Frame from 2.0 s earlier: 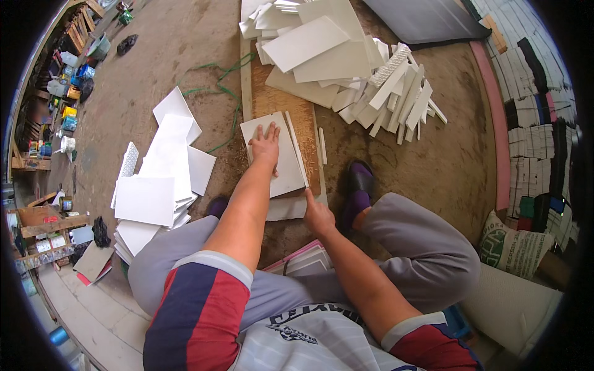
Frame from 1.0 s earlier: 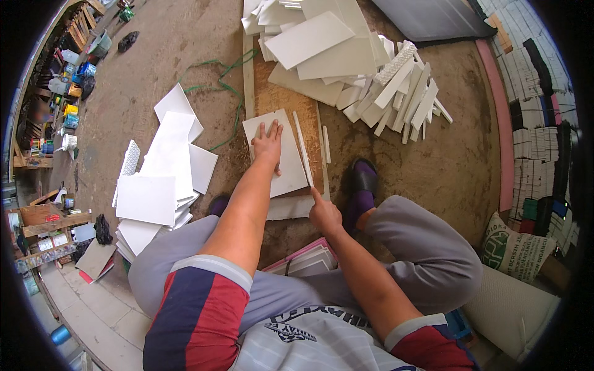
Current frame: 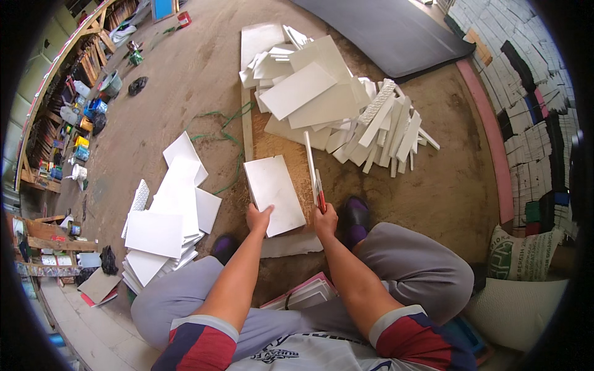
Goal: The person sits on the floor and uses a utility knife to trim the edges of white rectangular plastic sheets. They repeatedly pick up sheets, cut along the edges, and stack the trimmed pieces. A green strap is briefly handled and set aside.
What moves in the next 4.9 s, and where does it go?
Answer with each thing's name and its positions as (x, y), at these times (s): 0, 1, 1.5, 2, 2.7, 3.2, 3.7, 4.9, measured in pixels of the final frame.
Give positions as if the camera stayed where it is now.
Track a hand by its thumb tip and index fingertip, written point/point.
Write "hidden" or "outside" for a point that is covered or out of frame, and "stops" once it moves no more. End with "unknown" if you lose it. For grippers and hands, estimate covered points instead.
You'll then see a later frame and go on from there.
red utility knife: (321, 198) (281, 178) (227, 195) (277, 182) (282, 185) (285, 186) (320, 171) (295, 186)
white sheet with notched edge: (275, 195) (235, 174) (185, 200) (238, 168) (245, 172) (248, 172) (281, 153) (253, 172)
white rectangular plastic sheet: hidden (213, 186) (157, 220) (172, 189) stops
white rectangular plastic sheet: (184, 155) (184, 155) (184, 155) (184, 155) (179, 154) (179, 142) (226, 165) (221, 178)
left hand: (271, 206)/(257, 206) (212, 187)/(216, 189) (149, 219)/(144, 227) (216, 179)/(220, 181) (201, 171)/(209, 173) (198, 162)/(200, 161) (257, 191)/(258, 191) (233, 190)/(239, 188)
right hand: (316, 206)/(321, 208) (270, 190)/(277, 192) (217, 204)/(222, 206) (264, 187)/(268, 188) (271, 192)/(274, 190) (274, 190)/(277, 192) (308, 172)/(311, 172) (284, 196)/(288, 184)

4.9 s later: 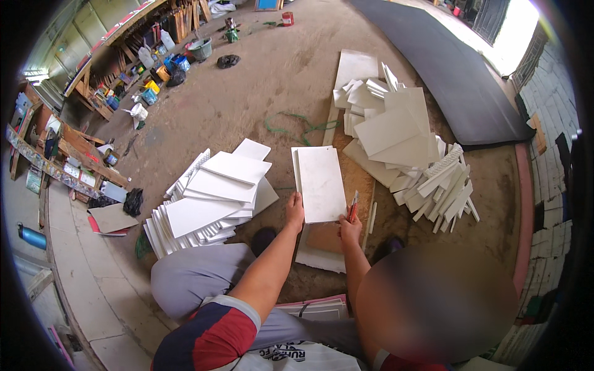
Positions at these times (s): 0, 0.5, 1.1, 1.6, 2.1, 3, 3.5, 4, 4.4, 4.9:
red utility knife: (353, 211) (355, 209) (357, 217) (352, 221) (353, 222) (351, 239) (351, 240) (348, 239) stops
white sheet with notched edge: (322, 184) (326, 180) (331, 188) (327, 192) (330, 194) (332, 213) stops
left hand: (298, 192)/(302, 192) (301, 192)/(306, 191) (307, 197)/(314, 200) (305, 202)/(314, 203) (307, 203)/(314, 205) (321, 215)/(308, 205) (322, 217)/(309, 207) (319, 217)/(305, 202) (317, 218)/(306, 197) (331, 232)/(336, 197)
right hand: (340, 215)/(347, 206) (343, 212)/(350, 203) (350, 220)/(356, 211) (346, 223)/(352, 214) (347, 224)/(354, 215) (346, 242)/(354, 234) stops

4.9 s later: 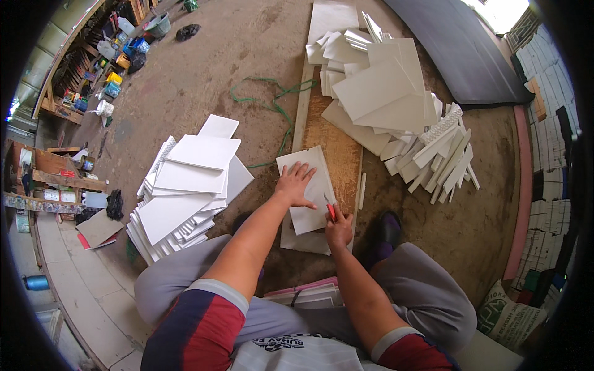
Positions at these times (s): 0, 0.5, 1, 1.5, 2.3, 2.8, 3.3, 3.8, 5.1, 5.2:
red utility knife: (330, 211) (347, 181) (321, 153) (323, 163) (339, 221) (344, 218) (322, 155) (321, 157) (346, 225) (347, 202)
right hand: (328, 219)/(335, 205) (346, 191)/(348, 174) (320, 169)/(324, 150) (325, 174)/(325, 161) (342, 245)/(341, 224) (348, 238)/(347, 219) (324, 172)/(325, 154) (321, 171)/(322, 157) (351, 246)/(348, 226) (351, 221)/(349, 202)

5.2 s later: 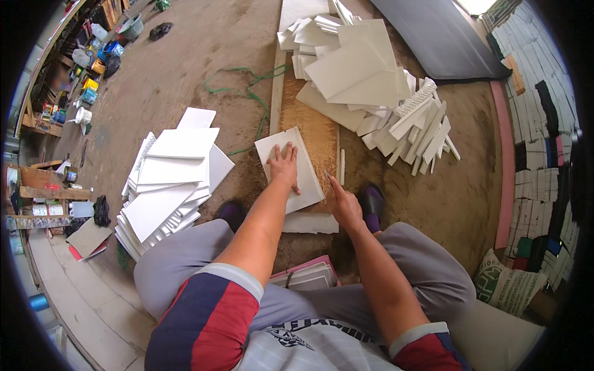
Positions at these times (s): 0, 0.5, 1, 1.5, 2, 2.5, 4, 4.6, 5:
red utility knife: (329, 179) (300, 133) (299, 131) (305, 152) (319, 193) (326, 204) (305, 149) (321, 194) (325, 205)
right hand: (335, 197)/(331, 179) (307, 150)/(304, 133) (301, 149)/(302, 133) (309, 166)/(307, 154) (324, 211)/(322, 193) (334, 219)/(328, 205) (307, 162)/(306, 151) (325, 213)/(322, 194) (334, 225)/(328, 205)

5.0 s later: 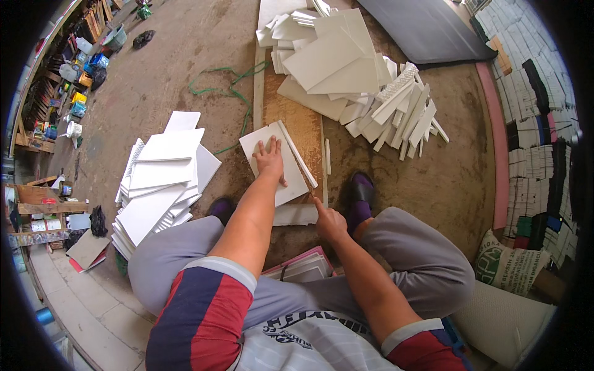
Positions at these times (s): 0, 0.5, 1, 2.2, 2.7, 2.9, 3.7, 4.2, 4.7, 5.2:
red utility knife: (314, 198) (313, 167) (319, 171) (295, 148) (308, 174) (308, 173) (377, 132) (324, 143) (295, 143) (233, 137)
white sheet with notched edge: (274, 164) (274, 164) (274, 164) (274, 164) (276, 166) (277, 163) (296, 161) (283, 146) (256, 143) (184, 146)
white rectangular plastic sheet: hidden hidden hidden hidden hidden hidden hidden (249, 136) (231, 151) (177, 148)
thin white plastic strip: (298, 154) (296, 151) (301, 152) (292, 142) (298, 153) (299, 153) (369, 137) hidden hidden hidden
right hand: (324, 217)/(317, 197) (313, 182)/(320, 177) (319, 181)/(326, 179) (302, 165)/(302, 151) (307, 186)/(314, 184) (308, 187)/(313, 184) (361, 132)/(363, 134) (311, 154)/(318, 156) (288, 154)/(294, 158) (229, 148)/(236, 154)

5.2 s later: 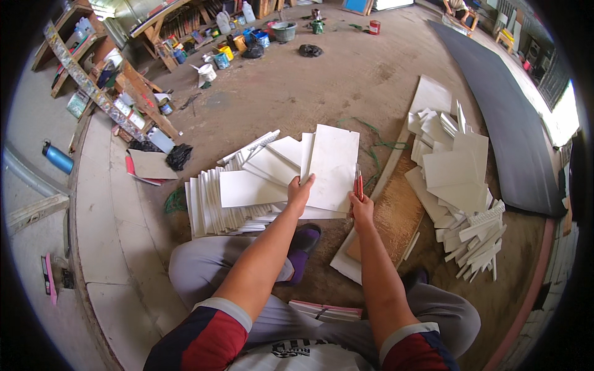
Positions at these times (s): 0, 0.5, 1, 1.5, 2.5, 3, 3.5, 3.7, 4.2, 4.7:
red utility knife: (359, 186) (351, 185) (338, 158) (264, 159) (265, 225) (317, 191) (391, 205) (415, 232) (436, 230) (433, 228)
white sheet with notched edge: (333, 169) (326, 169) (308, 139) (203, 167) (212, 265) (212, 265) hidden hidden hidden hidden
white rectangular plastic sheet: (307, 162) (281, 165) (285, 169) stops
left hand: (313, 176)/(308, 178) (286, 166)/(275, 167) (288, 153)/(284, 151) (221, 190)/(221, 184) (262, 247)/(259, 247) (318, 193)/(323, 199) (369, 218)/(362, 216) (381, 233)/(377, 225) (397, 247)/(394, 232) (326, 207)/(331, 194)
right hand: (351, 192)/(353, 200) (344, 192)/(346, 199) (332, 167)/(333, 173) (269, 174)/(274, 167) (274, 231)/(279, 229) (321, 202)/(319, 208) (391, 210)/(386, 212) (411, 234)/(408, 236) (433, 235)/(437, 235) (353, 201)/(353, 194)

